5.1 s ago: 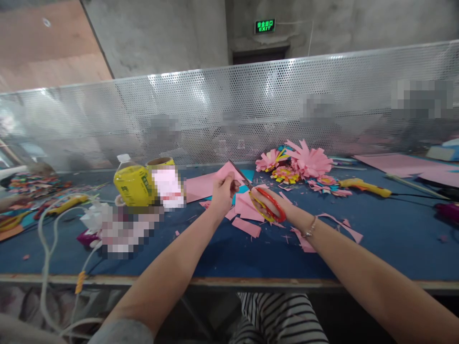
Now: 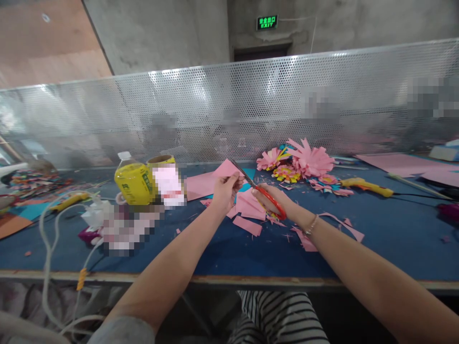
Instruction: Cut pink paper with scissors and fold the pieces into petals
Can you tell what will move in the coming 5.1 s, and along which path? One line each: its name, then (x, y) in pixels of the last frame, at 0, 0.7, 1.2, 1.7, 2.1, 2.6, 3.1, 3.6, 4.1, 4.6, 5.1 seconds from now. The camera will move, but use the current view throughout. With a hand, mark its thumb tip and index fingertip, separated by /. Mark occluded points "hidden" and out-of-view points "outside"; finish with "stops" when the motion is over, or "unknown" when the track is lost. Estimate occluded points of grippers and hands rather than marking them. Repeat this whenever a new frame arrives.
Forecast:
red and yellow scissors: hidden (288, 174) (299, 173) (289, 173) (280, 175) (280, 175) (278, 192) (288, 193) stops
small pink paper piece: (237, 179) (242, 179) (252, 189) (248, 181) (240, 177) (239, 176) (238, 175) (240, 178) (249, 185) (256, 185) (255, 183)
left hand: (240, 172)/(241, 177) (248, 182)/(250, 185) (255, 194)/(253, 203) unknown

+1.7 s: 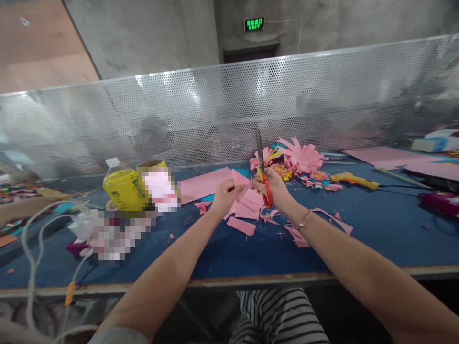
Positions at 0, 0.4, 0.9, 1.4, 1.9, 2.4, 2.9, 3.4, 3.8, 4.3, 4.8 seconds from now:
red and yellow scissors: (263, 174) (264, 175) (267, 175) (265, 191) (274, 192) stops
small pink paper piece: (240, 182) (232, 178) (231, 177) (230, 177) (232, 179) (242, 186) (248, 185) (247, 183) (248, 185) (246, 187) (248, 189)
right hand: (250, 182)/(260, 176) (255, 182)/(265, 177) (268, 179)/(272, 176) (255, 190)/(263, 187) (273, 182)/(271, 176) (246, 191)/(248, 194) (249, 189)/(254, 192) (251, 186)/(260, 187) (253, 187)/(251, 182) (251, 191)/(249, 186) (255, 188)/(251, 184)

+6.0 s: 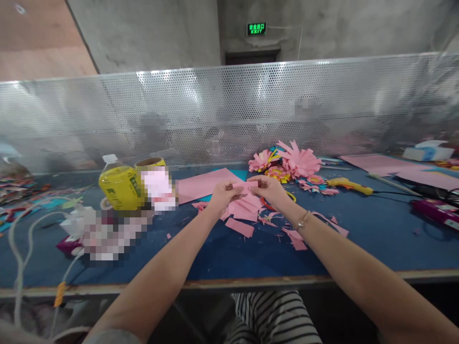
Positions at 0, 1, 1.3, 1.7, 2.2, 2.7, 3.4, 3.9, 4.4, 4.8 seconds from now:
left hand: (245, 189)/(241, 185) (250, 194)/(247, 191) (250, 193)/(247, 191) (248, 193)/(243, 191) (249, 193)/(244, 191) (245, 191)/(246, 193) (243, 187)/(242, 189) (238, 184)/(233, 192) (236, 179)/(239, 188) (249, 192)/(245, 183)
right hand: (250, 189)/(248, 181) (251, 189)/(249, 191) (251, 189)/(251, 191) (257, 187)/(257, 189) (254, 188)/(253, 190) (251, 191)/(250, 194) (256, 186)/(256, 189) (253, 188)/(246, 183) (250, 190)/(244, 191) (252, 193)/(250, 194)

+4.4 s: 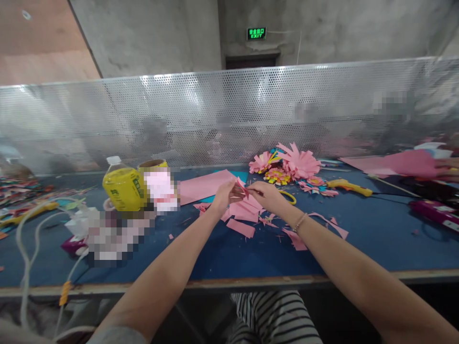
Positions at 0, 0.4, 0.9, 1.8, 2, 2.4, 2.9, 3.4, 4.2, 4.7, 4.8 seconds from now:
left hand: (237, 181)/(239, 189) (250, 194)/(245, 184) (242, 196)/(245, 184) (245, 194)/(244, 190) (240, 192)/(240, 187) (237, 190)/(240, 186) (243, 188)/(239, 181) stops
right hand: (251, 192)/(245, 192) (252, 195)/(251, 195) (251, 191)/(253, 191) (251, 192)/(251, 191) (253, 189)/(250, 188) (254, 188)/(250, 186) stops

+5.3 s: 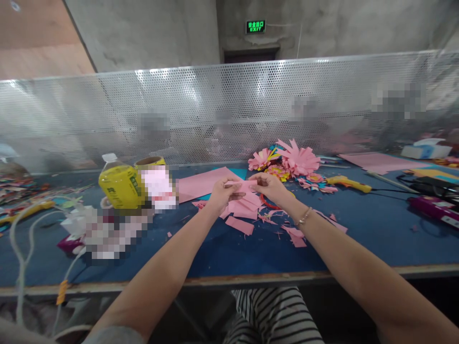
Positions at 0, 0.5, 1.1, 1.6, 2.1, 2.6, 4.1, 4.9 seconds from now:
left hand: (243, 185)/(239, 181) (250, 188)/(246, 181) (247, 187)/(243, 187) (243, 185)/(239, 186) (246, 187)/(241, 187) (242, 188)/(241, 191) (243, 183)/(241, 182) (244, 189)/(244, 183)
right hand: (251, 186)/(249, 182) (251, 186)/(250, 188) (254, 184)/(253, 188) (260, 185)/(260, 188) (252, 184)/(251, 190) (251, 187)/(251, 193) (247, 190)/(246, 187) (251, 188)/(247, 184)

